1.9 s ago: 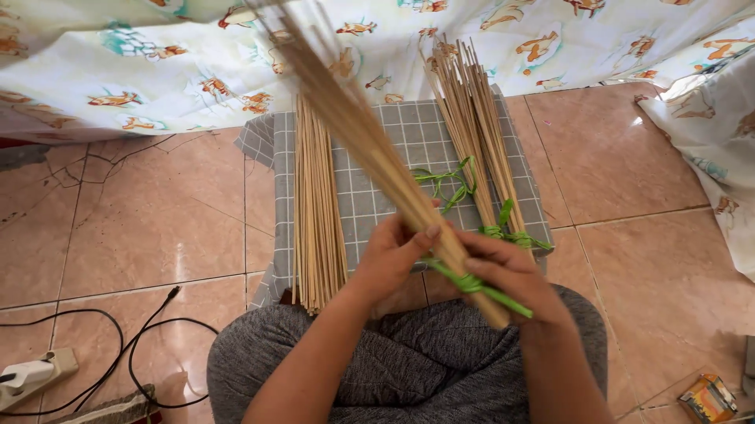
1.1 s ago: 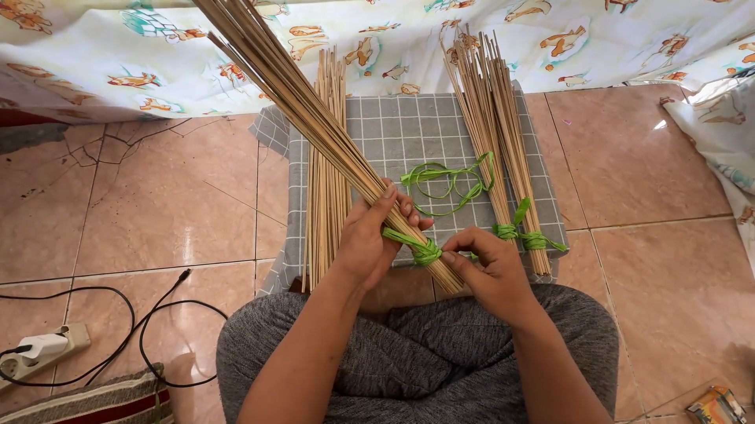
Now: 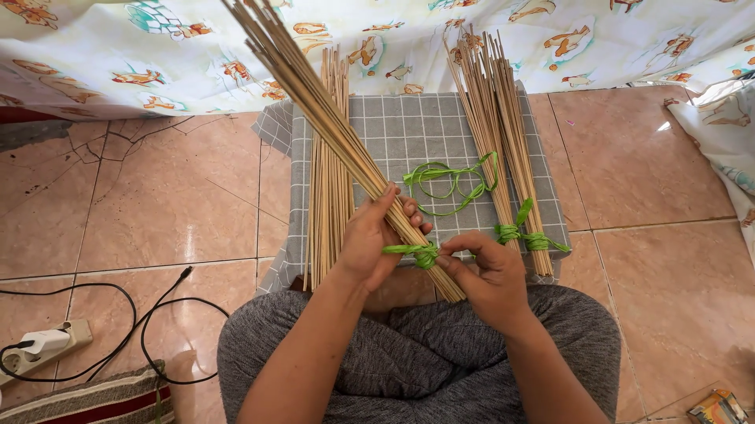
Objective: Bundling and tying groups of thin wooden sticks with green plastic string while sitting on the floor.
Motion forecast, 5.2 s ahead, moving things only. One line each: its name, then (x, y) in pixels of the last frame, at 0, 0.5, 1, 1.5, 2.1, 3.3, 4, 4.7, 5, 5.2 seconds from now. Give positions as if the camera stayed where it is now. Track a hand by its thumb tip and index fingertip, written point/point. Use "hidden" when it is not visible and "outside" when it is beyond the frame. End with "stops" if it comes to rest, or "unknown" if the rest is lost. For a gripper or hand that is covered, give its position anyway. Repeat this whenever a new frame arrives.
bundle of thin wooden sticks: (348, 148) (349, 150) (311, 155) (348, 154) (366, 174) (362, 160) hidden hidden hidden hidden
bundle of thin wooden sticks: (517, 155) (517, 155) (517, 155) (517, 155) (517, 155) (517, 155) (517, 155) (523, 154) (542, 146) (526, 158)
green plastic string: (425, 254) (418, 256) (405, 264) (415, 284) (506, 185) (484, 203) (500, 191) (447, 185) stops
green plastic string: (538, 241) (538, 241) (538, 241) (538, 241) (538, 241) (538, 241) (538, 241) (545, 242) (548, 243) (542, 262)
left hand: (386, 188)/(394, 189) (382, 182)/(386, 185) (368, 180)/(370, 198) (411, 191)/(410, 228) (396, 225)/(405, 223) (372, 191)/(355, 154) (410, 200)/(386, 154) (398, 219)/(372, 172) (402, 213)/(376, 170) (413, 201)/(398, 173)
right hand: (439, 261)/(445, 248) (442, 251)/(442, 253) (510, 227)/(451, 211) (413, 278)/(390, 262) (477, 186)/(487, 167) (430, 217)/(441, 184) (435, 211)/(444, 174) (528, 208)/(546, 179) (556, 208)/(560, 186) (550, 217)/(539, 196)

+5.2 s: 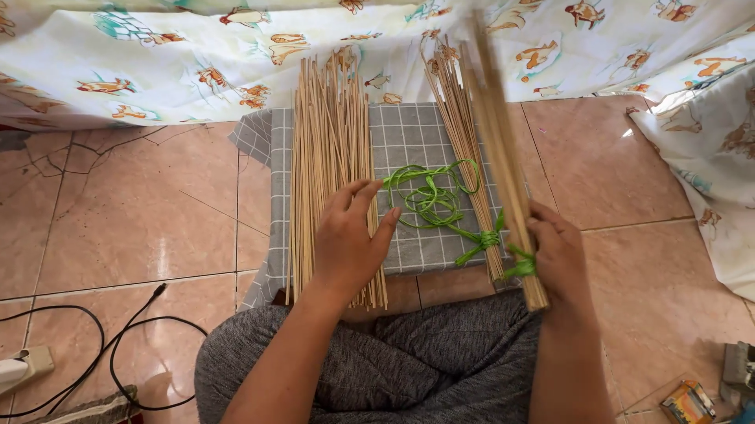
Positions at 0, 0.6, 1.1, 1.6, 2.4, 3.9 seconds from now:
bundle of thin wooden sticks: (505, 165) (345, 169) (342, 167) (345, 166) (334, 169) (292, 167)
green plastic string: (524, 266) (412, 280) (391, 289) (394, 290) (391, 294) (490, 182)
left hand: (396, 211)/(381, 183) (388, 200)/(386, 191) (382, 201)/(385, 189) (386, 202)/(390, 189) (375, 200)/(382, 183) (325, 196)/(313, 180)
right hand: (529, 222)/(518, 202) (436, 252)/(420, 228) (408, 281)/(406, 280) (407, 283)/(399, 274) (467, 255)/(421, 262) (483, 135)/(482, 135)

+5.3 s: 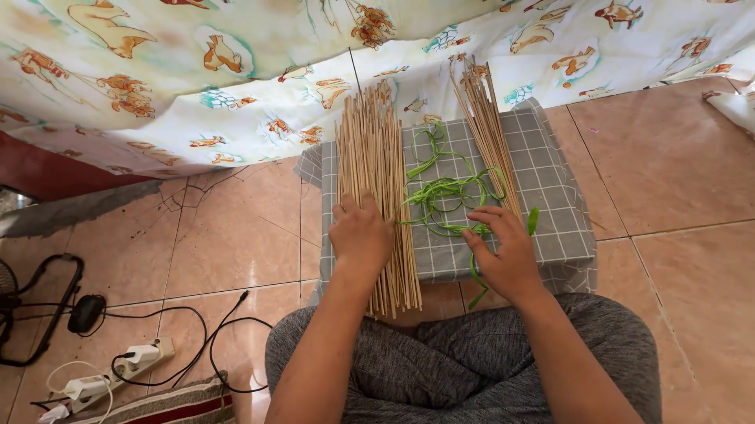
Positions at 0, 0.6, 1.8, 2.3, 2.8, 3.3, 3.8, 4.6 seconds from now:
bundle of thin wooden sticks: (497, 167) (497, 167) (506, 175) (524, 182) (398, 187) (379, 190) (366, 196) (374, 197)
green plastic string: (532, 224) (532, 224) (536, 232) (562, 267) (440, 290) (420, 285) stops
left hand: (391, 221)/(362, 194) (409, 220)/(381, 194) (406, 218)/(377, 185) (409, 203)/(405, 188) (426, 224)/(436, 206) (404, 209)/(409, 196) (389, 202)/(390, 204) (398, 205)/(397, 216)
right hand: (466, 228)/(468, 215) (463, 229)/(465, 215) (521, 225)/(533, 200) (548, 257)/(560, 213) (443, 285)/(445, 243) (415, 302)/(428, 252) (443, 279)/(443, 281) (432, 280)/(428, 265)

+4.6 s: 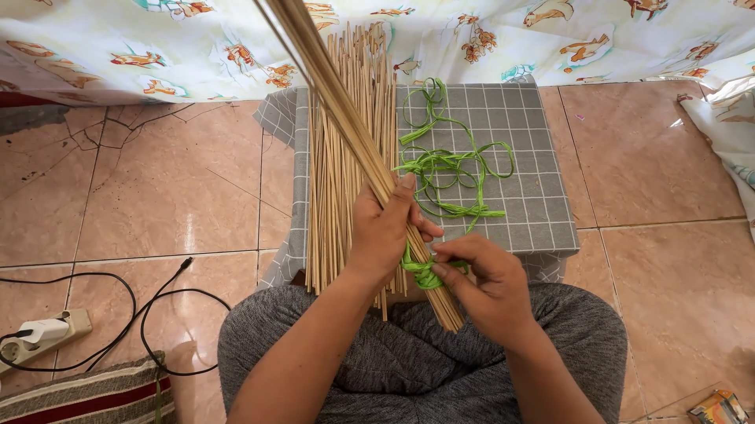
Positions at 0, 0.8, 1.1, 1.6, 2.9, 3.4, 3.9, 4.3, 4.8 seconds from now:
bundle of thin wooden sticks: (369, 163) (361, 166) (338, 165) (347, 166) (331, 159) (330, 156) (349, 185) (349, 163) (359, 165)
green plastic string: (427, 274) (406, 284) (405, 276) (422, 289) (530, 75) (466, 174) (485, 177) (502, 167) (502, 167)
left hand: (406, 177)/(401, 190) (384, 165)/(409, 175) (358, 158)/(383, 176) (380, 160)/(386, 180) (356, 182)/(346, 172) (348, 189)/(315, 141) (352, 213)/(345, 167) (359, 190)/(338, 135) (377, 181)/(358, 143)
right hand: (435, 267)/(433, 250) (566, 241)/(467, 254) (517, 212)/(454, 210) (412, 289)/(398, 281) (514, 41)/(514, 45) (401, 190)/(417, 134) (465, 186)/(472, 160) (477, 213)/(481, 188) (486, 210)/(494, 188)

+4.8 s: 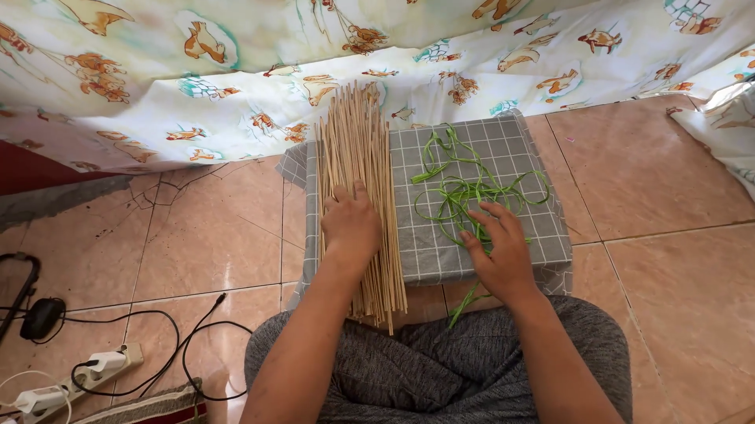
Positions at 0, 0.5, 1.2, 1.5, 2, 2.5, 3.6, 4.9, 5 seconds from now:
left hand: (371, 215)/(353, 185) (399, 209)/(360, 170) (330, 203)/(306, 189) (345, 199)/(323, 187) (367, 223)/(344, 207) (351, 213)/(332, 184) (368, 209)/(333, 189) (361, 199)/(338, 176) (363, 204)/(332, 174)
right hand: (463, 231)/(469, 212) (461, 230)/(468, 209) (535, 312)/(526, 298) (524, 298)/(521, 291) (522, 302)/(519, 286) stops

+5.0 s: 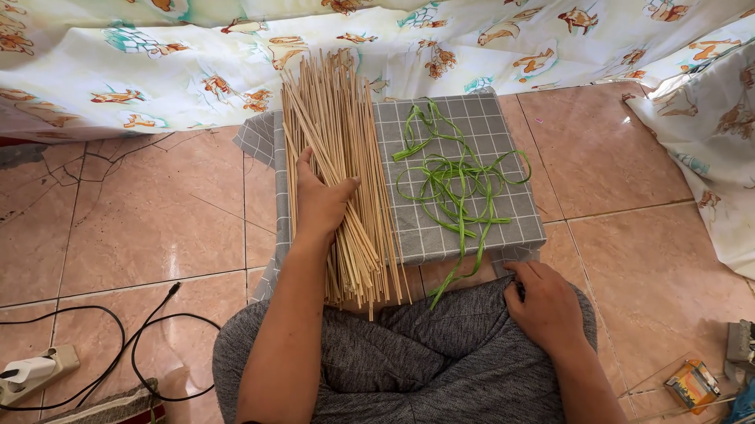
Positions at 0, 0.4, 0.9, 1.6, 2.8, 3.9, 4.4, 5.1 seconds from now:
bundle of thin wooden sticks: (329, 183) (329, 183) (339, 187) (559, 143) (504, 133) (396, 125) (496, 140) (538, 137)
left hand: (350, 183)/(311, 149) (343, 174)/(301, 147) (354, 180)/(301, 144) (495, 227)/(466, 184) (445, 201)/(435, 218) (443, 189)/(450, 198) (460, 215)/(456, 228) (463, 217)/(439, 216)
right hand: (513, 284)/(508, 267) (513, 285)/(508, 268) (513, 286)/(508, 269) (443, 185)/(490, 76) (423, 188)/(422, 181) (487, 203)/(471, 199) (438, 195)/(461, 113) (440, 159)/(442, 147)

